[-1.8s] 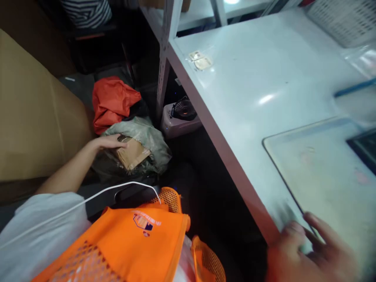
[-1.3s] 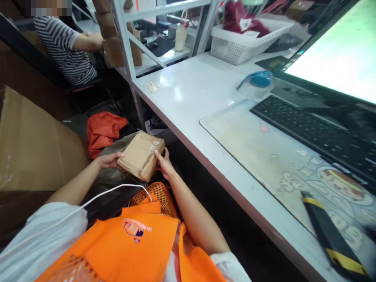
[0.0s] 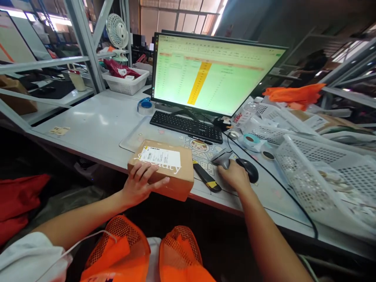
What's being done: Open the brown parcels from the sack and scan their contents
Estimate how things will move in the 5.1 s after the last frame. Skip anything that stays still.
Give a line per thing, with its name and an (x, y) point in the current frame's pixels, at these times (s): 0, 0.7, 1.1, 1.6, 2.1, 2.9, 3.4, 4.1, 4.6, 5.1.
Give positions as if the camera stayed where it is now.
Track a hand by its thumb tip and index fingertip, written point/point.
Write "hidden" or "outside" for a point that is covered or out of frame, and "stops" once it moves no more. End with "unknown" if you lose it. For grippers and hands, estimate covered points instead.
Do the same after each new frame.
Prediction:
brown cardboard parcel with white label: (163, 168) (164, 170) (168, 157) (173, 148) (163, 142) (147, 131) (161, 141) (162, 141) (160, 138) (162, 148)
grey barcode scanner: (225, 161) (227, 155) (229, 150) (247, 174) stops
black and yellow utility knife: (206, 177) (206, 177) (206, 177) (206, 177) (206, 177) (198, 167) (193, 153) (192, 155) (216, 150) (214, 157)
left hand: (149, 180)/(170, 178) (149, 182)/(168, 179) (154, 167)/(170, 142) (172, 149)/(173, 131) unknown

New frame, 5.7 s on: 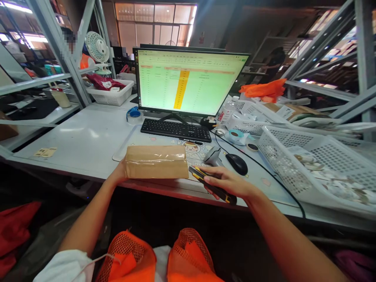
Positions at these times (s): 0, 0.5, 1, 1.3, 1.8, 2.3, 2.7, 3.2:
brown cardboard parcel with white label: (157, 162) (156, 160) (153, 160) (155, 157) (142, 152) (142, 155) (144, 151) (148, 152)
black and yellow utility knife: (213, 186) (147, 150) (141, 154) (184, 152) (186, 166) stops
left hand: (141, 165)/(138, 153) (144, 169)/(141, 153) (142, 169)/(141, 154) (135, 168)/(135, 150) (139, 168)/(136, 145) (141, 158)/(141, 154) (143, 161)/(142, 157) (137, 156)/(143, 153)
right hand: (203, 178)/(191, 167) (153, 151)/(139, 148) (147, 161)/(142, 152) (199, 152)/(182, 149) (187, 165)/(185, 158) (145, 147)/(147, 139) (149, 124)/(154, 130) (151, 126)/(154, 133)

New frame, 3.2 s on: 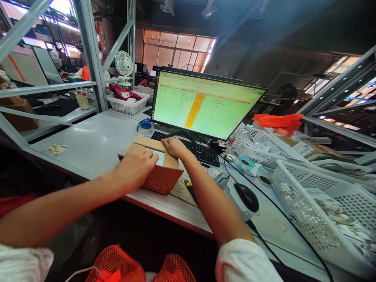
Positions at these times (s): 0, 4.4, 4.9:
grey barcode scanner: (233, 196) (233, 196) (225, 190)
right hand: (161, 140)/(162, 147) outside (222, 197)/(230, 188)

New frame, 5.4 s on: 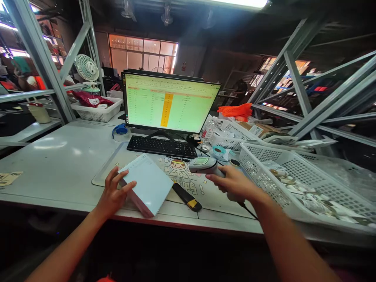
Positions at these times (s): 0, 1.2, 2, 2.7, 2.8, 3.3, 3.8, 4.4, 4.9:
pink and pale blue beauty box: (146, 184) (140, 171) (138, 170) (138, 173) (138, 175) (135, 175) (142, 175) (144, 175) (127, 180)
grey barcode scanner: (210, 168) (201, 181) (205, 189) (205, 189) (205, 189) (205, 189) (205, 189) (205, 189) hidden
black computer mouse: (224, 181) (224, 181) (221, 179) (223, 179) (224, 180) (223, 178) (221, 180) (228, 190) (228, 190)
left hand: (124, 185)/(134, 183) (134, 183)/(128, 169) (127, 175)/(128, 169) (131, 181)/(124, 170) (132, 183)/(123, 171) (134, 188)/(125, 173) (135, 189)/(129, 171) (126, 185)/(123, 170) (119, 212)/(100, 184)
right hand: (205, 175)/(210, 180) (199, 186)/(204, 177) (219, 181)/(219, 172) (222, 181)/(221, 173) (222, 181)/(221, 173) (222, 181)/(221, 173) (219, 181)/(218, 173) (226, 229)/(221, 190) (162, 258)/(173, 177)

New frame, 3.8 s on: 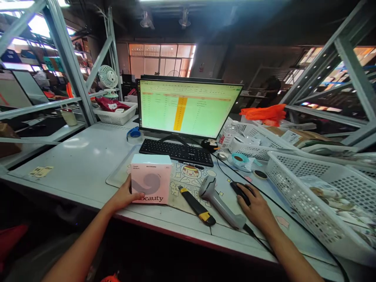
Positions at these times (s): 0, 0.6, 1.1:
pink and pale blue beauty box: (151, 179) (153, 179) (136, 184)
black computer mouse: (240, 193) (246, 207) (246, 207)
left hand: (144, 192)/(139, 173) (135, 188)/(133, 173) (125, 215)/(111, 185)
right hand: (238, 194)/(237, 184) (240, 255)/(236, 207) (162, 274)/(180, 186)

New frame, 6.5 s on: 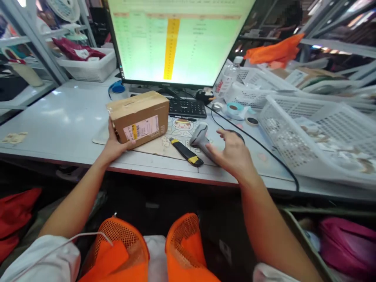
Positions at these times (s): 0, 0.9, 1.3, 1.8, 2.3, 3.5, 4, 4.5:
brown cardboard parcel with white and yellow label: (140, 119) (143, 119) (141, 121) (142, 120) (123, 112) (104, 118) (132, 128) (134, 130)
grey barcode scanner: (203, 141) (202, 125) (196, 112) (196, 112) (196, 112) (196, 112) hidden hidden
black and yellow utility knife: (186, 153) (186, 153) (186, 153) (186, 153) (183, 145) (165, 139) (182, 119) (183, 126)
left hand: (137, 143)/(111, 117) (138, 143)/(112, 117) (138, 143)/(112, 117) (138, 142)/(112, 118) (123, 135)/(101, 105) (108, 137)/(82, 106) (119, 145)/(107, 121) (122, 145)/(117, 125)
right hand: (204, 144)/(212, 135) (201, 139)/(207, 132) (205, 112)/(203, 108) (188, 112)/(185, 109) (182, 148)/(178, 138) (162, 141)/(156, 127) (173, 110)/(170, 114) (168, 114)/(172, 124)

